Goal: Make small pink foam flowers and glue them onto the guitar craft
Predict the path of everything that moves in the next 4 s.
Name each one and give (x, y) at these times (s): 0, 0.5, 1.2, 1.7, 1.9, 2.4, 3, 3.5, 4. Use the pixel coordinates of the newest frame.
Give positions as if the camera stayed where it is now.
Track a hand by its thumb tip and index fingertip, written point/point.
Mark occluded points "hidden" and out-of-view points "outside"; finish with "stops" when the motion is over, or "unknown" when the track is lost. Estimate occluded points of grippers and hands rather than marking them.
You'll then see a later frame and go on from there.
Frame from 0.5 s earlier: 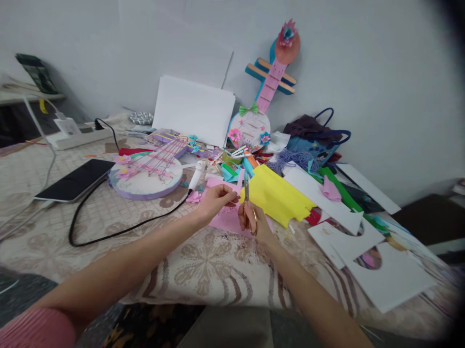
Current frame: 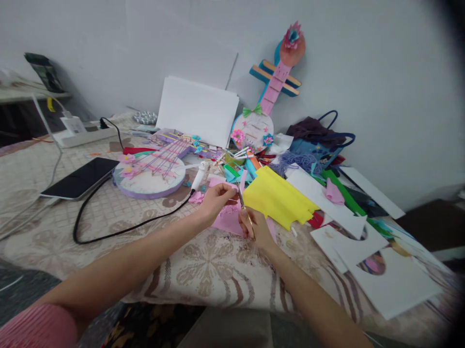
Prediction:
gold-handled scissors: (243, 207) (244, 207) (245, 205) (257, 199) (259, 197) (261, 196) (265, 195) (270, 195) (263, 194)
long pink foam strip: (243, 182) (243, 182) (244, 180) (242, 189) (242, 189) (242, 186) (252, 194) (259, 196) (247, 179)
left hand: (238, 190)/(233, 194) (237, 190)/(233, 193) (237, 189)/(233, 192) (216, 189)/(217, 192) (223, 192)/(224, 192) (239, 207)/(246, 205) (241, 205)/(251, 203) (250, 208)/(250, 207) (237, 188)/(233, 188)
right hand: (240, 210)/(243, 224) (240, 210)/(244, 225) (242, 207)/(245, 222) (255, 200)/(252, 213) (257, 198)/(253, 211) (258, 196)/(254, 209) (259, 194)/(256, 206) (257, 198)/(263, 205) (258, 199)/(263, 207)

